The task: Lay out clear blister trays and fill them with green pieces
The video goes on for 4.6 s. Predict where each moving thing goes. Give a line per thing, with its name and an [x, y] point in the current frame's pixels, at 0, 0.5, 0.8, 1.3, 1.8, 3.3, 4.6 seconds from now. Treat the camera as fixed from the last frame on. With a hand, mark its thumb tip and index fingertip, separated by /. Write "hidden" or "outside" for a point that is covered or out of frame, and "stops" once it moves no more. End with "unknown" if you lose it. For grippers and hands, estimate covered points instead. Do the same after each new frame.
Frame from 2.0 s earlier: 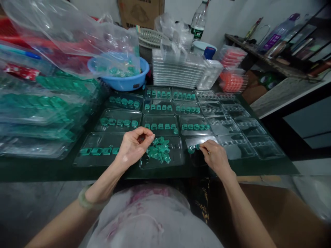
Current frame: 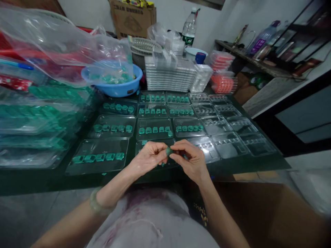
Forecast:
green plastic piece: [169, 151] [202, 145] [200, 145] [198, 147] stops
left hand: [173, 151]/[168, 160] [163, 148]/[163, 150] [159, 149]/[159, 150] [142, 140]/[143, 137] [148, 148]/[151, 145] [160, 143]/[159, 143] [165, 145]/[165, 150]
right hand: [172, 155]/[170, 150] [205, 145]/[203, 143] [201, 145]/[200, 143] [200, 147]/[201, 141] [158, 153]/[157, 149] [171, 142]/[175, 148] [173, 141]/[173, 145]

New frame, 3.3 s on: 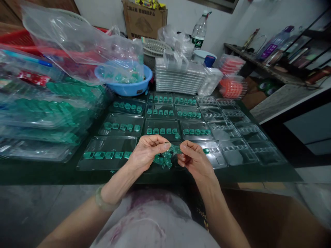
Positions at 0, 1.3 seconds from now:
left hand: [171, 145]/[170, 145] [175, 147]/[175, 152]

